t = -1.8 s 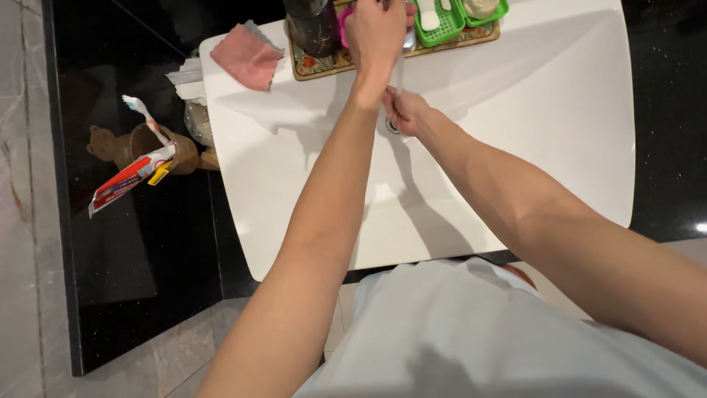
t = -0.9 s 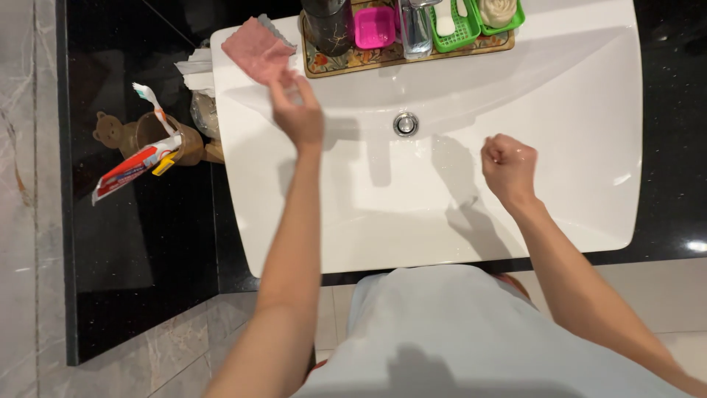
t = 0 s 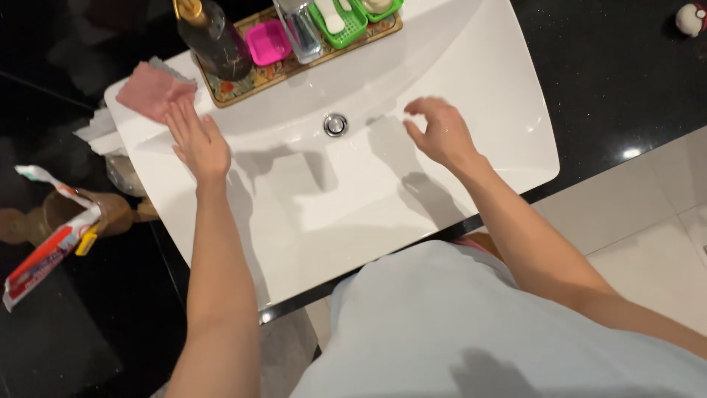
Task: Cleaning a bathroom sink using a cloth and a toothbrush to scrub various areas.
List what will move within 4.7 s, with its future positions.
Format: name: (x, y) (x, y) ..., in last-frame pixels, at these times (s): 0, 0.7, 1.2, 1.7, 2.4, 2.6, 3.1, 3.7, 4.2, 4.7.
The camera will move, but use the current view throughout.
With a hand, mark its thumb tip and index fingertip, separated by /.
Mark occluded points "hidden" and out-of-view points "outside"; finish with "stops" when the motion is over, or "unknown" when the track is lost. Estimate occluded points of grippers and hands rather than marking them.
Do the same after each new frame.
pink and white toothbrush: hidden hidden hidden hidden hidden hidden hidden (197, 258) (314, 200) (393, 144)
left hand: (209, 120)/(189, 104) (210, 126)/(190, 109) (210, 226)/(203, 215) (180, 240)/(175, 232) (195, 215)/(194, 221) (188, 219)/(196, 217) (195, 254)/(192, 250) (215, 302)/(206, 298) (295, 234)/(289, 226) (301, 182)/(291, 168)
right hand: (410, 132)/(409, 121) (419, 109)/(420, 96) (278, 248)/(260, 222) (293, 239)/(272, 211) (296, 239)/(274, 211) (298, 239)/(277, 211) (277, 238)/(261, 205) (302, 232)/(293, 205) (331, 193)/(321, 176) (400, 155)/(401, 157)

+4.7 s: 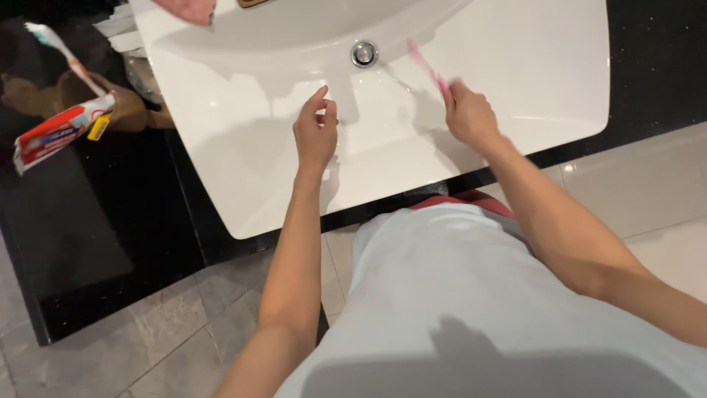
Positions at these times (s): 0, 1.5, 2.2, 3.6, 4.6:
pink and white toothbrush: (437, 81) outside outside outside outside
left hand: (333, 104)/(325, 87) outside outside outside outside
right hand: (443, 94)/(443, 98) outside outside outside outside

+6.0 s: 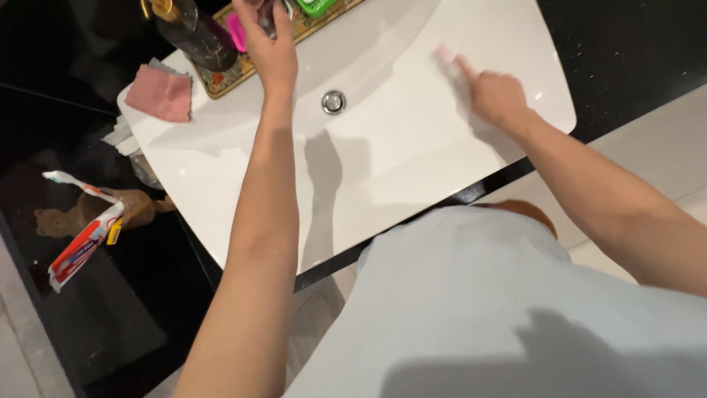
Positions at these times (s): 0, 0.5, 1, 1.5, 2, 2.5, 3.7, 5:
pink and white toothbrush: (466, 75) (460, 108) (474, 98) (473, 109) (470, 84) (463, 90) (452, 106) (445, 100)
left hand: (280, 5)/outside (279, 7)/outside (277, 7)/outside (349, 138)/(327, 108) (316, 197)/(299, 182) (321, 194)/(308, 181) (316, 190)/(305, 179) (352, 165)/(333, 145)
right hand: (475, 94)/(458, 57) (466, 125)/(447, 88) (475, 113)/(473, 78) (478, 126)/(467, 94) (475, 97)/(464, 70) (475, 104)/(458, 79) (469, 117)/(448, 92) (456, 108)/(442, 89)

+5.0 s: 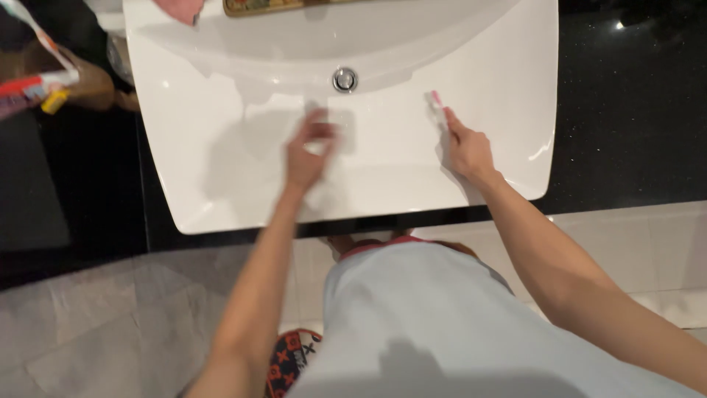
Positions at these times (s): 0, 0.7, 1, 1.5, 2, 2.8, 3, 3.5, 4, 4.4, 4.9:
pink and white toothbrush: (446, 119) (449, 116) (445, 118) (435, 142) (420, 152) (421, 147) (420, 146) (429, 139) (438, 142) (462, 133) (446, 135)
left hand: (335, 139)/(325, 111) (472, 161)/(463, 94) (501, 145)/(500, 70) (324, 148)/(310, 129) (289, 190)/(272, 167) (283, 177)/(266, 160) (282, 176)/(265, 159) (281, 177)/(264, 158) (280, 176)/(262, 158) stops
right hand: (453, 131)/(447, 108) (456, 136)/(450, 112) (453, 134)/(448, 111) (448, 153)/(436, 129) (433, 158)/(419, 136) (429, 148)/(427, 123) (431, 149)/(425, 121) (427, 156)/(419, 124) (449, 150)/(441, 116) (470, 142)/(458, 110) (457, 144)/(455, 110)

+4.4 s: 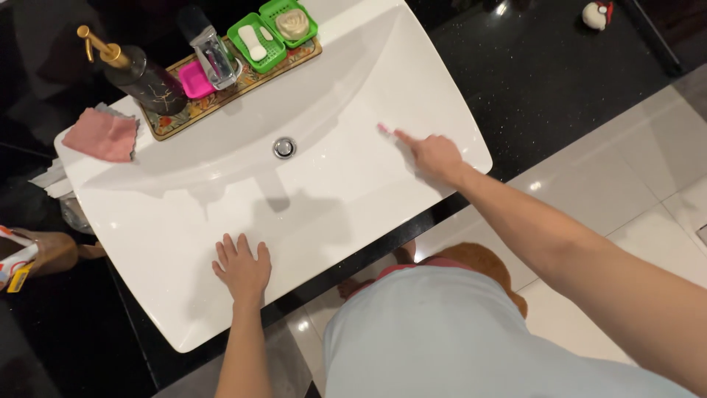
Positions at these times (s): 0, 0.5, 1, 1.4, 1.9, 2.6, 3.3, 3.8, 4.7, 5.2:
pink and white toothbrush: (408, 145) (395, 152) (327, 142) (313, 141) (318, 135) (311, 134) (302, 147) (310, 155) (318, 157) (274, 195)
left hand: (263, 247)/(240, 236) (261, 249)/(240, 239) (264, 254)/(245, 243) (264, 253)/(248, 244) (268, 253)/(244, 240) (273, 251)/(244, 244) (274, 252)/(243, 243) (272, 252)/(241, 242) (272, 251)/(239, 242) (282, 203)/(281, 202)
right hand: (417, 150)/(395, 128) (408, 155)/(393, 129) (319, 146)/(319, 141) (293, 150)/(301, 144) (295, 146)/(304, 145) (286, 148)/(294, 146) (286, 164)/(291, 161) (292, 169)/(300, 167) (302, 168)/(308, 163) (263, 189)/(262, 182)

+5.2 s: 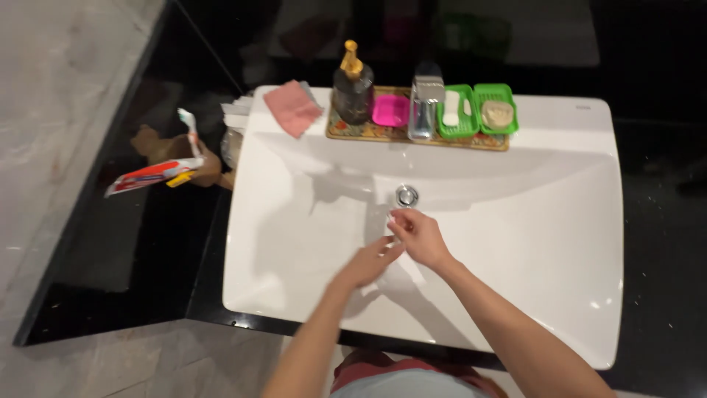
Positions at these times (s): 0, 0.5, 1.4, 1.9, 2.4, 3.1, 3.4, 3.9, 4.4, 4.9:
pink cloth: (293, 107) (293, 107) (416, 263) (464, 231) (438, 216) (435, 216) (433, 219) (435, 218) (436, 220) (394, 235)
pink and white toothbrush: (395, 234) (293, 158) (293, 114) (292, 126) stops
left hand: (400, 247)/(392, 239) (307, 169)/(322, 169) (295, 129)/(285, 128) (334, 237)/(324, 218) (339, 242)/(329, 224) stops
right hand: (392, 224)/(393, 216) (310, 135)/(305, 112) (425, 247)/(425, 249) (463, 213)/(461, 208) (433, 209)/(433, 207) (430, 206)/(437, 214) (427, 210)/(433, 218) (431, 206)/(434, 218) (434, 209)/(438, 214) (391, 230)/(399, 230)

